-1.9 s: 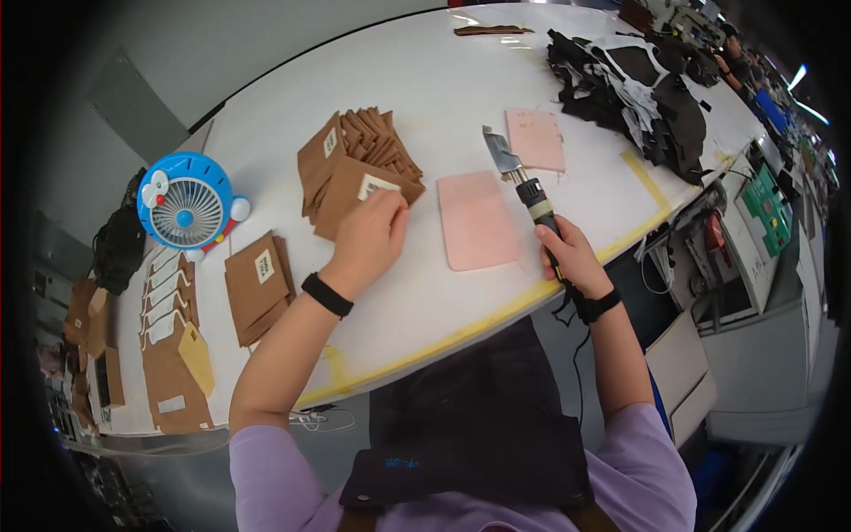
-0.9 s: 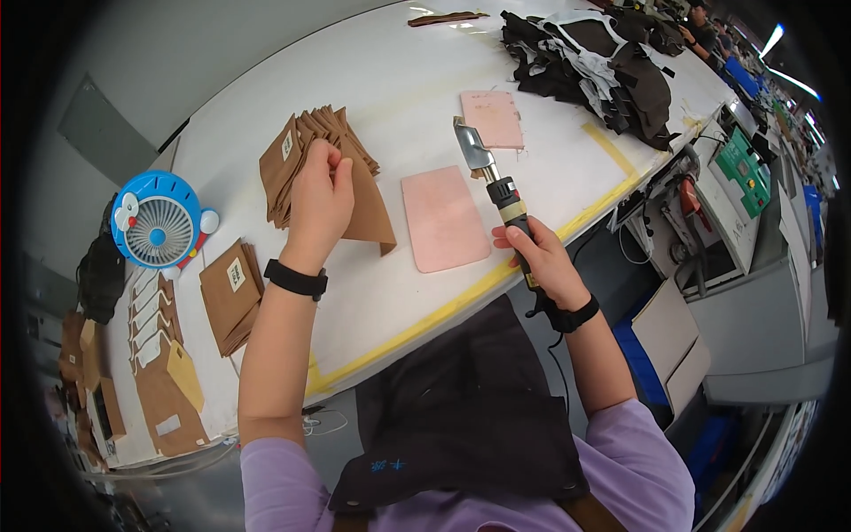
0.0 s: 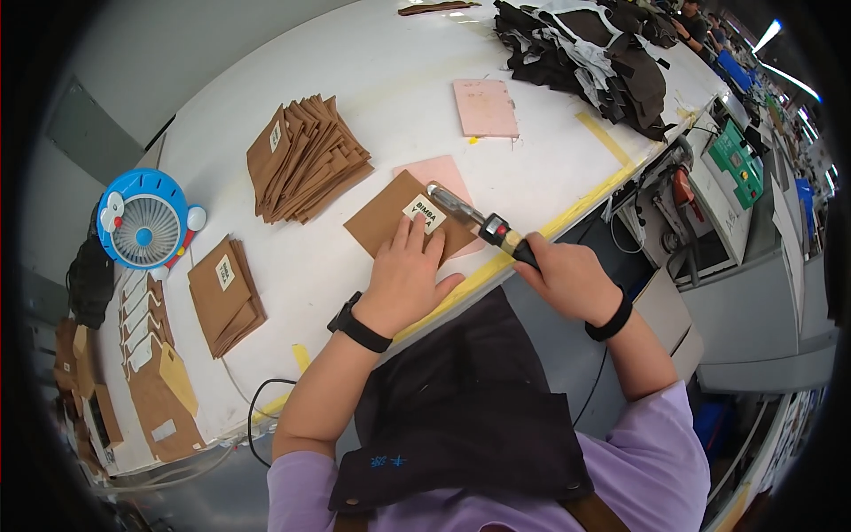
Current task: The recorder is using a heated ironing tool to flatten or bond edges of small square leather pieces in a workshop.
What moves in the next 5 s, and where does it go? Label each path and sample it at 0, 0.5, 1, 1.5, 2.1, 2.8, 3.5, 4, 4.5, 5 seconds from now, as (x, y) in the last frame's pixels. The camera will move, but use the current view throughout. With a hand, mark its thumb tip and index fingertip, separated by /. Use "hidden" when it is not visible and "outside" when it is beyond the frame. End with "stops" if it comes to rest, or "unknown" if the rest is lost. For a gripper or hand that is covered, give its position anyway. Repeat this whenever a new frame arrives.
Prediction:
handheld heated ironing tool: (495, 231) (478, 220) (470, 213) (456, 198) (462, 197) (469, 203) (517, 247) (476, 205) (537, 267) (468, 203)
left hand: (455, 275)/(435, 228) (453, 275)/(439, 230) (451, 280)/(452, 241) (448, 284)/(449, 247) (450, 284)/(452, 246) (448, 286)/(456, 249) stops
right hand: (518, 268)/(537, 255) (504, 254)/(524, 243) (493, 248)/(514, 236) (482, 235)/(501, 222) (484, 229)/(505, 215) (492, 236)/(514, 221) (536, 284)/(559, 266) (498, 240)/(519, 222) (555, 302)/(578, 287) (494, 240)/(514, 218)

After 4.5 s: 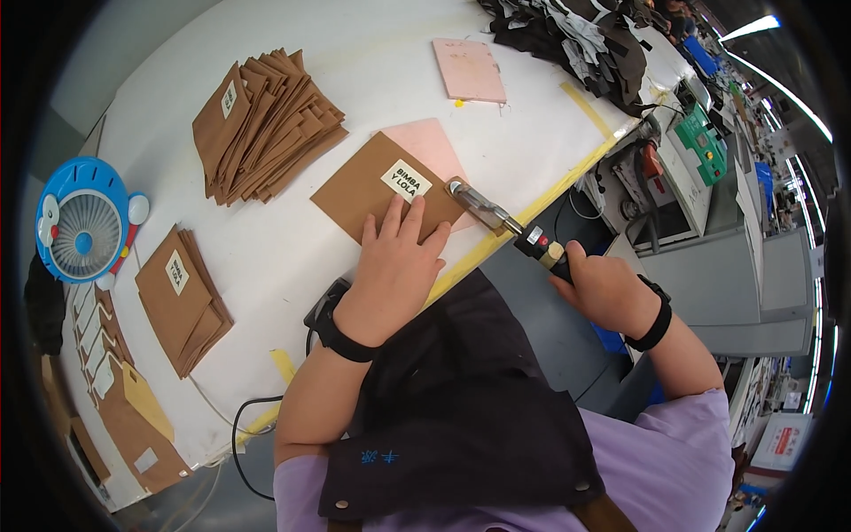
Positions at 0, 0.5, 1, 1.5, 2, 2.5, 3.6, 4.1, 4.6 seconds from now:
handheld heated ironing tool: (532, 241) (457, 172) (519, 230) (524, 228) (477, 184) (523, 236) (460, 180) (484, 170) (479, 170)
brown square piece with white label: (382, 192) (382, 194) (378, 192) (377, 192) (383, 196) (385, 196) (395, 207) (406, 218) (175, 296)
left hand: (437, 260)/(443, 224) (442, 265)/(448, 228) (436, 263)/(445, 228) (435, 262)/(444, 227) (436, 262)/(444, 229) (427, 264)/(440, 225) (346, 186)/(335, 165) (366, 188)/(353, 187) (143, 265)/(141, 263)
right hand: (553, 278)/(574, 262) (488, 213)/(508, 190) (544, 273)/(563, 250) (547, 267)/(565, 245) (505, 224)/(524, 203) (547, 275)/(566, 259) (486, 218)/(504, 203) (497, 205)/(512, 214) (494, 205)/(511, 208)

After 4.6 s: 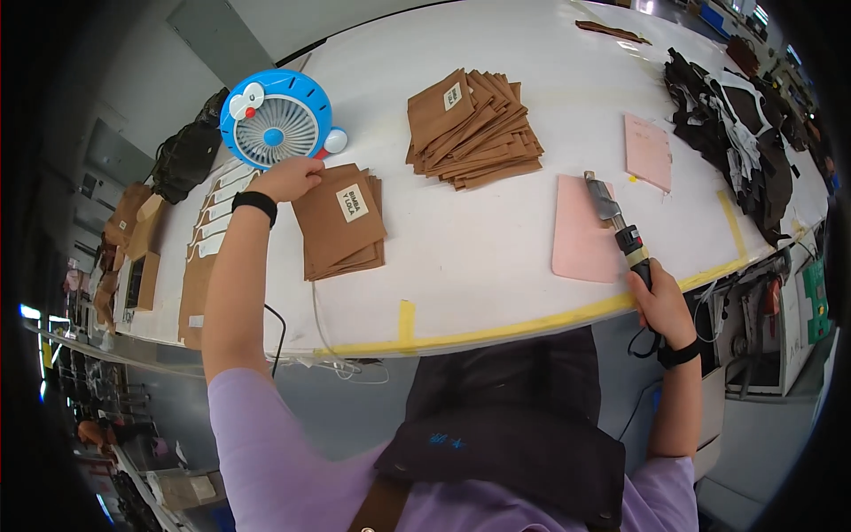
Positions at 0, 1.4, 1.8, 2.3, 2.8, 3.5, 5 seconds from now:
handheld heated ironing tool: (629, 241) (629, 243) (627, 243) (628, 242) (622, 243) (625, 240) (639, 269)
brown square piece with white label: (439, 108) (439, 108) (439, 108) (439, 108) (434, 100) (496, 182) (551, 227)
left hand: (319, 182)/(317, 180) (349, 249)/(350, 231) (340, 245)/(345, 228) (343, 265)/(340, 255) (448, 133)/(440, 124) (534, 205)/(532, 201) (537, 278)/(538, 231)
right hand: (630, 275)/(642, 285) (630, 278)/(640, 284) (629, 279)/(639, 285) (631, 277)/(641, 283) (625, 278)/(637, 290) (625, 278)/(633, 287) (639, 311)/(646, 306)

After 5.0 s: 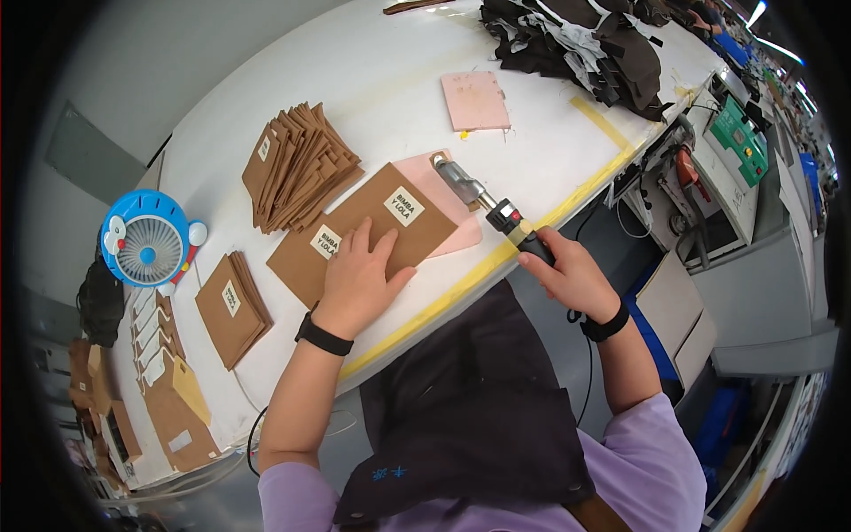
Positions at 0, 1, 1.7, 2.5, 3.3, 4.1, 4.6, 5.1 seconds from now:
handheld heated ironing tool: (504, 217) (479, 223) (487, 228) (439, 199) (465, 220) (471, 203) (457, 194) (504, 236)
left hand: (409, 274)/(390, 230) (428, 267)/(436, 239) (434, 265)/(439, 253) (435, 277)/(434, 261) (432, 276)/(433, 262) (446, 275)/(446, 259) stops
right hand: (522, 258)/(532, 247) (508, 261)/(528, 246) (513, 263)/(533, 249) (465, 235)/(482, 223) (489, 260)/(510, 244) (496, 242)/(520, 227) (483, 230)/(504, 218) (528, 274)/(551, 257)

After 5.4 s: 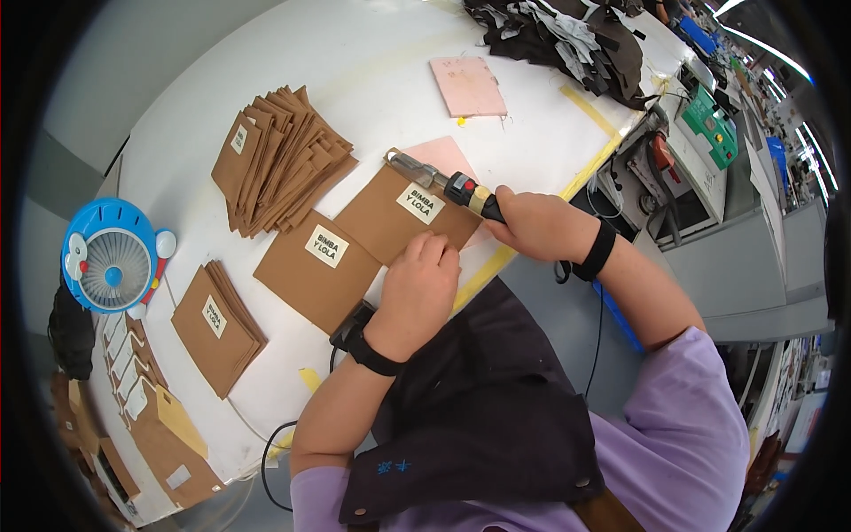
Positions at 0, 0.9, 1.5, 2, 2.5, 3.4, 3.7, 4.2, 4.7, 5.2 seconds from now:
handheld heated ironing tool: (460, 189) (536, 248) (493, 217) (483, 201) (457, 181) (451, 179) (511, 226) (479, 199) (493, 189) (483, 183)
brown square piece with white label: (399, 217) (398, 217) (402, 217) (404, 216) (405, 216) (412, 217) (410, 225) (417, 226) (418, 272) (202, 348)
right hand: (493, 227)/(513, 210) (560, 285)/(579, 266) (522, 255)/(542, 237) (513, 239)/(532, 222) (488, 218)/(508, 201) (481, 217)/(501, 200) (535, 258)/(553, 241) (505, 236)/(526, 222) (512, 224)/(531, 225) (500, 215)/(520, 215)

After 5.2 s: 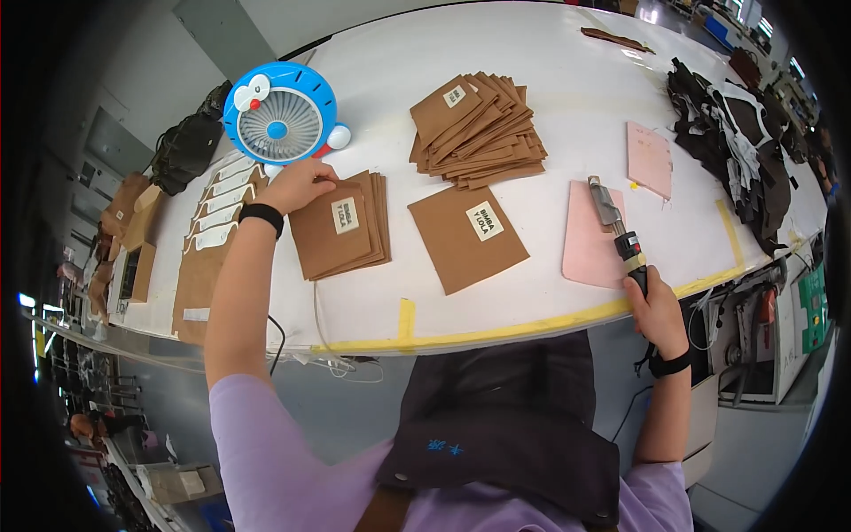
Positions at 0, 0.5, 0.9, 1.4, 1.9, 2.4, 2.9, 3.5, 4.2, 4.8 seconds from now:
handheld heated ironing tool: (628, 246) (627, 248) (625, 246) (646, 256) (622, 242) (615, 227) (613, 220) (618, 227) (621, 228) (639, 265)
brown square piece with white label: (331, 229) (345, 214) stops
brown square piece with white label: (468, 237) (493, 242) (599, 239) (590, 244) (603, 245) (597, 237) (590, 235) (582, 236) stops
left hand: (331, 190)/(332, 182) (439, 232)/(434, 213) (507, 225)/(512, 223) (534, 208)/(529, 205) (548, 269)/(559, 256) stops
right hand: (627, 279)/(641, 290) (626, 282)/(641, 293) (625, 280)/(636, 295) (641, 296)/(648, 308) (627, 283)/(644, 282) (624, 267)/(642, 266) (621, 259)/(639, 258) (626, 266)/(644, 263) (628, 268)/(645, 273) (646, 304)/(665, 298)

